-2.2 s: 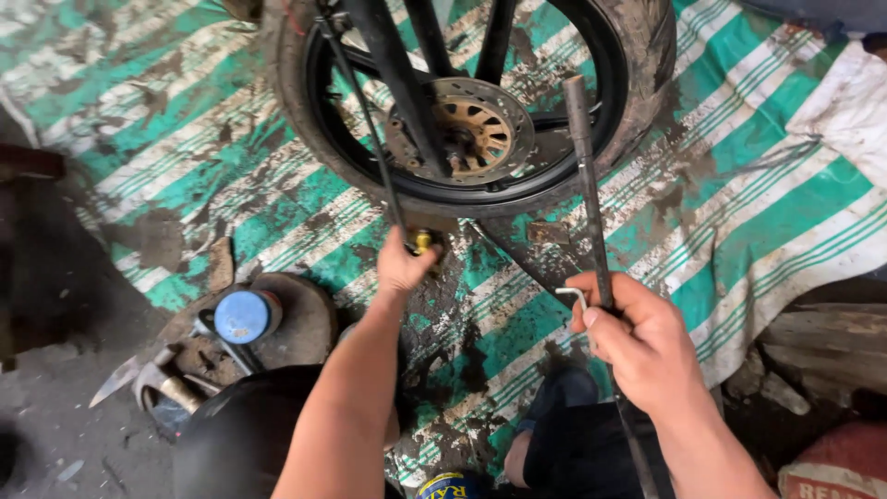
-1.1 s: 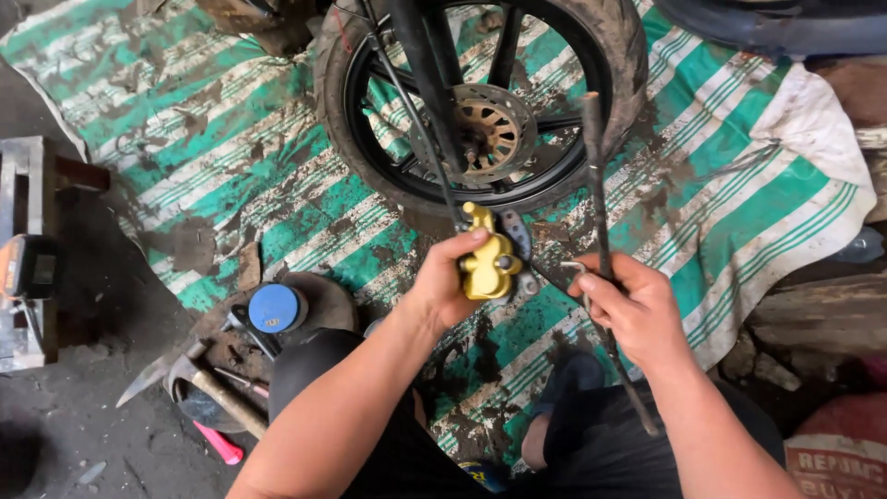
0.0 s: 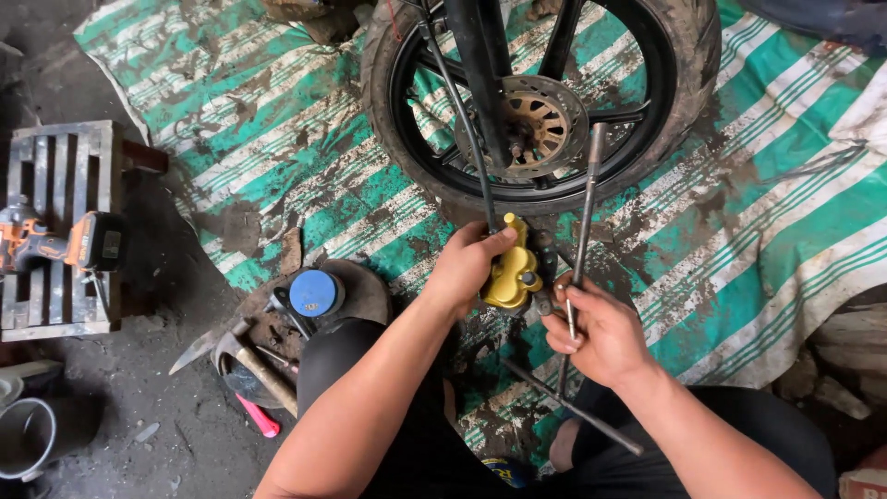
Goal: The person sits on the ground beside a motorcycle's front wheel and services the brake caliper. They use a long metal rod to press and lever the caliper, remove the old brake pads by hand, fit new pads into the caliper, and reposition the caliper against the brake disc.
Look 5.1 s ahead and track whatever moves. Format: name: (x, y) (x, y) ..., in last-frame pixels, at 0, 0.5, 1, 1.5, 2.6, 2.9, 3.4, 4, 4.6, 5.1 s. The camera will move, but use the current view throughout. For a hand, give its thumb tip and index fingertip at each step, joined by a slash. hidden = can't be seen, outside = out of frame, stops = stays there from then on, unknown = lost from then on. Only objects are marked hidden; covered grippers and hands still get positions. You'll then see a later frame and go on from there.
yellow brake caliper: (516, 269) (492, 267) (455, 281) (466, 289) (465, 291) (465, 290) (466, 291) (464, 291) (452, 292) (445, 294)
long metal T-handle socket wrench: (579, 270) (573, 267) (561, 256) (552, 259) (530, 261) (529, 257) (524, 260) (526, 257) (531, 258) (510, 276)
small silver Allen key: (570, 317) (564, 323) (528, 274) (521, 281) (516, 282) (514, 284) (513, 287) (514, 287) (500, 285) (487, 289)
left hand: (524, 232)/(507, 229) (492, 209)/(483, 239) (417, 223)/(479, 234) (423, 233)/(482, 248) (423, 228)/(479, 250) (421, 225)/(479, 248) (424, 228)/(479, 251) (424, 230)/(476, 251) (407, 234)/(477, 249) (407, 236)/(472, 248)
right hand: (573, 290)/(562, 291) (564, 293)/(554, 291) (538, 278)/(527, 266) (520, 284)/(521, 283) (514, 284)/(514, 286) (512, 299)/(514, 287) (512, 295)/(515, 294) (510, 293)/(514, 289) (500, 316)/(507, 285) (501, 337)/(500, 301)

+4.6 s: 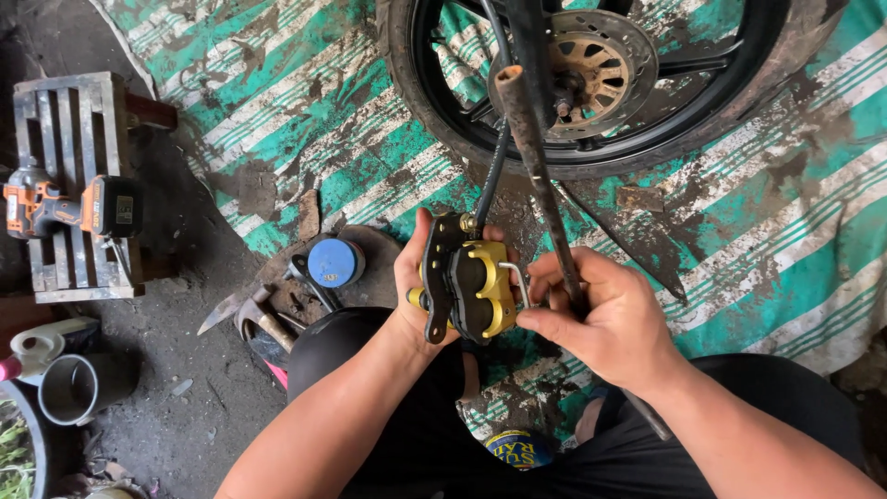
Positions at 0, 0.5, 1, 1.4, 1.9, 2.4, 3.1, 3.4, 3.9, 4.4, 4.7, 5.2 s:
yellow brake caliper: (466, 281) (458, 281) (457, 283) (456, 284) (459, 282) (461, 282) (462, 285) (462, 285) (463, 279) (472, 281) (484, 282) (474, 285)
long metal T-handle socket wrench: (561, 249) (533, 272) (535, 266) (527, 271) (529, 268) (522, 267) (520, 273) (520, 273) (529, 259) (575, 250) (648, 271) (676, 295)
small silver Allen key: (521, 280) (505, 287) (506, 290) (509, 288) (510, 287) (513, 286) (520, 293) (520, 293) (515, 284) (524, 273) (539, 270) (585, 279)
left hand: (413, 211)/(496, 231) (415, 212)/(490, 229) (418, 210)/(493, 227) (419, 208)/(494, 225) (418, 210)/(492, 229) (418, 211)/(493, 231) (421, 213)/(493, 232) (420, 212)/(491, 232) (418, 208)/(484, 230) (422, 210)/(503, 219) (436, 208)/(513, 214) (418, 208)/(500, 218)
right hand: (520, 318)/(530, 281) (520, 344)/(520, 304) (509, 350)/(517, 298) (523, 339)/(518, 304) (515, 345)/(522, 307) (522, 338)/(520, 296) (531, 329)/(519, 295) (530, 328)/(514, 283) (524, 340)/(518, 274) (532, 305)/(535, 276) (548, 304)/(548, 271) (588, 276)/(576, 239)

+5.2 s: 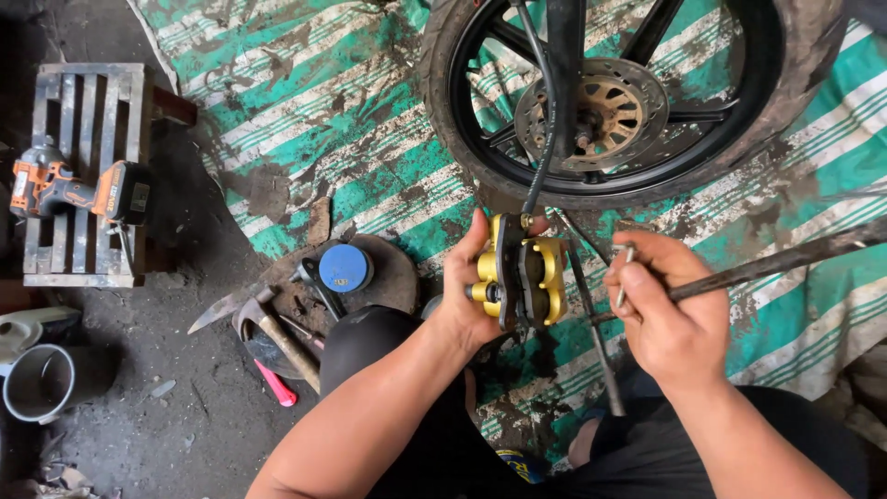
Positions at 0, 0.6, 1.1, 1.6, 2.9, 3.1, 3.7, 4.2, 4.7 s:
yellow brake caliper: (520, 276) (533, 264) (550, 282) (542, 280) (553, 279) stops
long metal T-handle socket wrench: (707, 284) (599, 269) (611, 295) (680, 250) (681, 245) (681, 246) (677, 246) (679, 253) (680, 252)
small silver Allen key: (625, 272) hidden hidden (619, 280) (588, 265) stops
left hand: (474, 204)/(547, 218) (488, 204)/(558, 205) (539, 253)/(537, 213) (516, 236)/(532, 214) (534, 239)/(542, 216) stops
right hand: (628, 268)/(618, 237) (558, 301)/(537, 302) (556, 330)/(554, 309) (635, 284)/(622, 265) (613, 269)/(605, 263) (610, 274)/(603, 263) stops

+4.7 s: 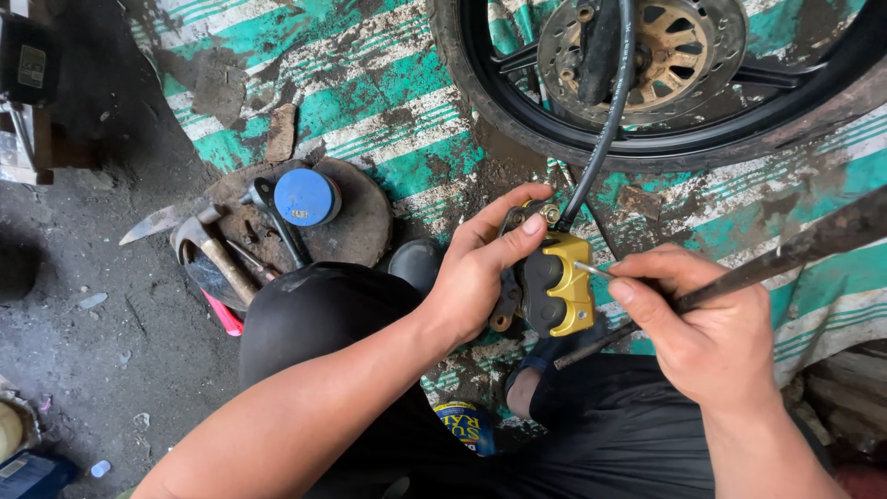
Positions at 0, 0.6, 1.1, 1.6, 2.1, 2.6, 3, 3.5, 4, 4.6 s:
long metal T-handle socket wrench: (723, 283) (726, 284) (725, 284) (720, 281) (720, 283) (734, 289) (733, 312) (733, 312) (727, 309) (707, 310)
small silver Allen key: (595, 270) (593, 269) (594, 271) (592, 269) (592, 270) (607, 263) (598, 307) (592, 306) stops
left hand: (537, 225)/(551, 192) (536, 226)/(550, 194) (537, 226)/(549, 192) (534, 226)/(547, 193) (534, 226)/(547, 193) (531, 221)/(546, 192) (517, 208)/(540, 189) stops
right hand: (621, 293)/(620, 276) (619, 286)/(619, 270) (618, 295)/(617, 280) (617, 293)/(615, 278) (615, 292)/(614, 278) (634, 290)/(636, 273) (630, 326)/(630, 312) (620, 327)/(620, 311) (616, 327)/(616, 312) (615, 317)/(613, 305)

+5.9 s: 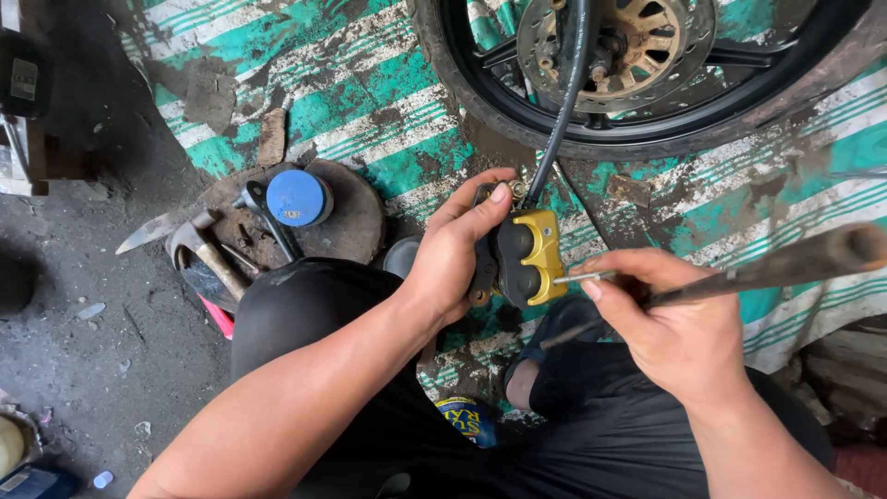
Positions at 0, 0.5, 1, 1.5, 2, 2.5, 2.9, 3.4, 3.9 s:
yellow brake caliper: (523, 256) (522, 256) (522, 257) (523, 257) (521, 256) (511, 216) (462, 179) (471, 137) (465, 107)
long metal T-handle socket wrench: (707, 287) (665, 303) (658, 305) (653, 309) (653, 308) (752, 247) (872, 238) outside (860, 271)
small silver Allen key: (579, 277) (576, 282) (576, 284) (576, 286) (575, 286) (666, 238) (757, 231) (762, 249) (725, 253)
left hand: (499, 192)/(514, 177) (500, 192)/(515, 179) (500, 193)/(513, 179) (500, 195)/(515, 180) (500, 194)/(514, 179) (528, 247)/(507, 192) (478, 214)/(465, 168) (494, 163)/(481, 122) (499, 139)/(478, 95)
right hand: (595, 292)/(594, 270) (584, 299)/(588, 280) (585, 301)/(584, 285) (583, 296)/(587, 285) (582, 298)/(586, 284) (674, 253)/(683, 226) (760, 247)/(760, 231) (756, 271)/(759, 259) (719, 274)/(723, 258)

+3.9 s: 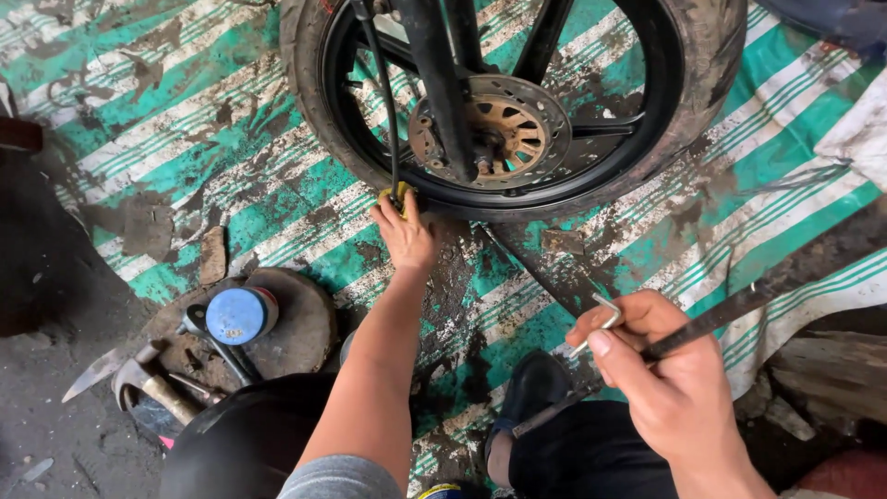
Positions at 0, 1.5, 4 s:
yellow brake caliper: (399, 200) (385, 221) (385, 221)
long metal T-handle socket wrench: (700, 327) (609, 275) hidden
left hand: (433, 224)/(406, 190) (73, 422)/(92, 380) (171, 432)/(183, 397)
right hand: (600, 344)/(599, 329) (574, 277)/(572, 247) (564, 210)/(550, 203)

